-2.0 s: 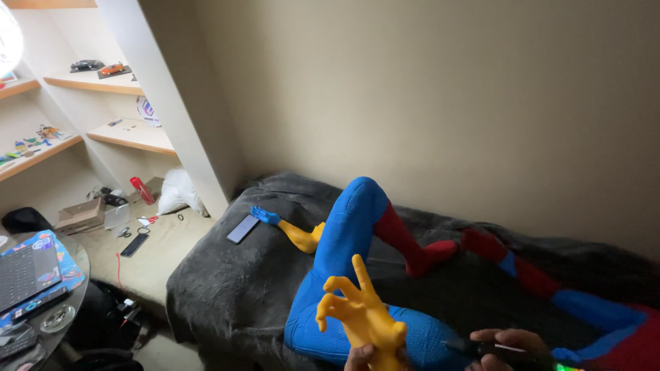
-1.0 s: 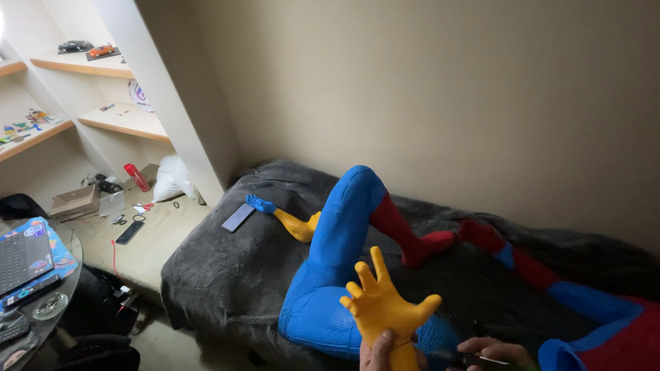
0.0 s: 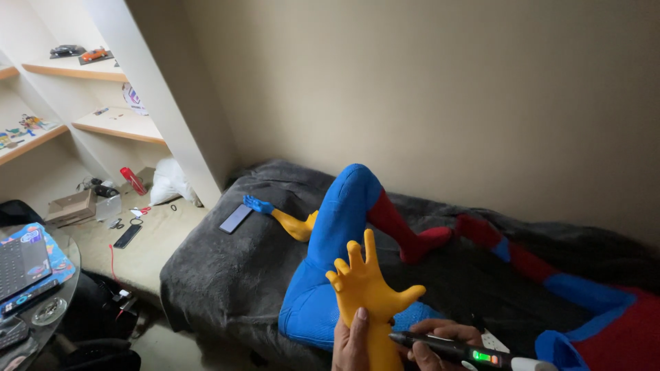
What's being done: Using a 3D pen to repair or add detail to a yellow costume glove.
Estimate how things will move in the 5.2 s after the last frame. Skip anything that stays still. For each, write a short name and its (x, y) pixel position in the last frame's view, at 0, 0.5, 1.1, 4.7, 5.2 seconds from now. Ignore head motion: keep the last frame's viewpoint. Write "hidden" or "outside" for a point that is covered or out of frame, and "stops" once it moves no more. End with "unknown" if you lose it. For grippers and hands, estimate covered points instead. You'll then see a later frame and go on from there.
black and white 3D pen: (464, 352) (463, 351) (464, 355) (457, 360) (454, 363)

